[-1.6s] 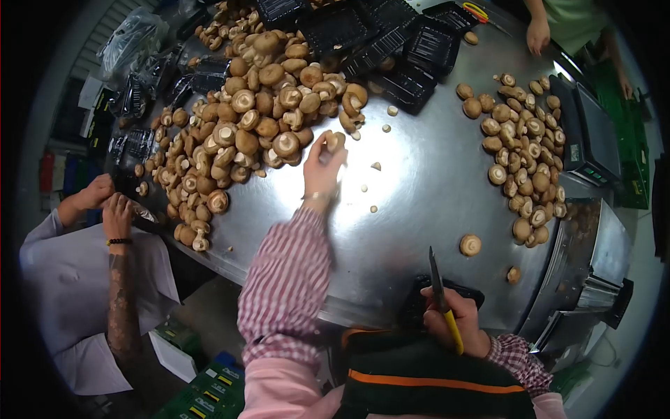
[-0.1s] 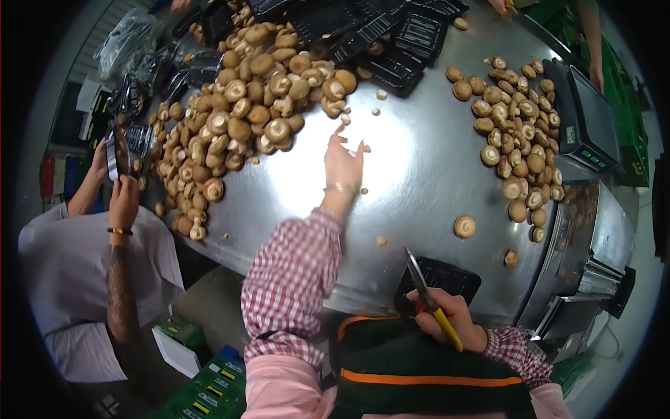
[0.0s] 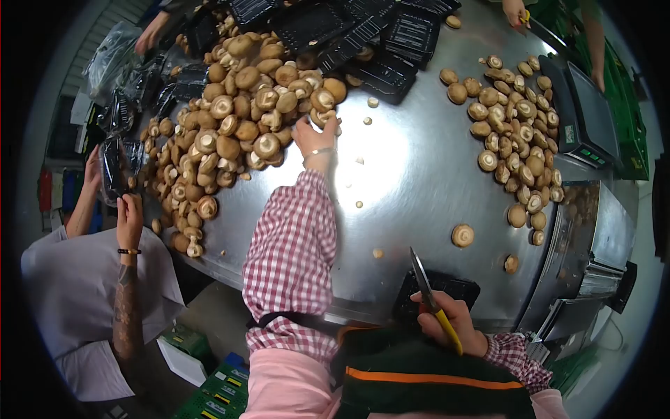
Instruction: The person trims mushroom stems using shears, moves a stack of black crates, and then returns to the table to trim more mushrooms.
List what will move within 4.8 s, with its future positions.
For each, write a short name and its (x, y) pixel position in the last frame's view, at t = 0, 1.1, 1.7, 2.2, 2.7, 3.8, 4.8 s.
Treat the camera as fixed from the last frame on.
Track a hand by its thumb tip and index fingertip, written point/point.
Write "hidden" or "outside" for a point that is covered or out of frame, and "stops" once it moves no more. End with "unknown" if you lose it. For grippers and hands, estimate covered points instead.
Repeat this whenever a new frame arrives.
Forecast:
yellow-handled shears: (432, 304) (394, 316) (428, 307) (440, 268) (440, 271) (409, 329) (419, 326)
brown mushroom: (321, 116) (300, 340) hidden hidden hidden hidden hidden
brown mushroom: hidden hidden hidden hidden hidden (325, 275) (347, 274)
left hand: (336, 119)/(309, 117) (305, 285)/(323, 284) (400, 139)/(382, 107) (320, 244)/(317, 234) (319, 299)/(328, 291) (336, 299)/(305, 248) (360, 276)/(337, 252)
right hand: (414, 322)/(415, 298) (381, 334)/(383, 310) (410, 323)/(413, 297) (423, 279)/(426, 258) (423, 282)/(425, 263) (393, 352)/(399, 310) (406, 343)/(408, 321)

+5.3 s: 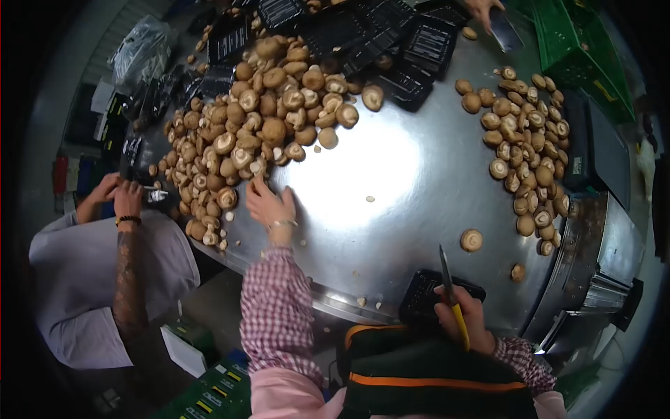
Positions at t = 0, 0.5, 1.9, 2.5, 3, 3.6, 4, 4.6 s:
yellow-handled shears: (452, 299) (386, 319) (498, 303) (508, 294) (484, 310) (422, 319) (424, 305) (463, 297)
brown mushroom: (259, 170) (295, 278) (488, 165) hidden hidden hidden hidden hidden
brown mushroom: (471, 240) (471, 240) (471, 240) (464, 242) (490, 211) stops
left hand: (280, 189)/(263, 179) (292, 280)/(289, 244) (477, 215)/(477, 184) (490, 232)/(482, 181) (438, 228)/(436, 216) (339, 193)/(331, 167) (394, 182)/(385, 146) (396, 113)/(385, 98)
right hand: (433, 310)/(437, 290) (373, 337)/(379, 301) (483, 310)/(491, 287) (496, 300)/(501, 279) (466, 322)/(473, 298) (405, 332)/(409, 309) (407, 320)/(412, 296) (445, 305)/(452, 285)

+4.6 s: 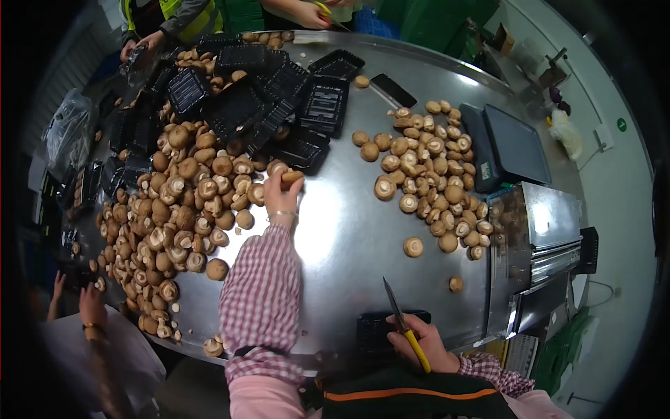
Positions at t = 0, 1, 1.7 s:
yellow-handled shears: (403, 327) (428, 338) (466, 310)
brown mushroom: (291, 178) (400, 338) (441, 216)
left hand: (300, 184)/(288, 171) (408, 350)/(386, 326) (440, 237)/(447, 219)
right hand: (389, 339)/(390, 320) (421, 352)/(410, 331) (462, 320)/(455, 305)

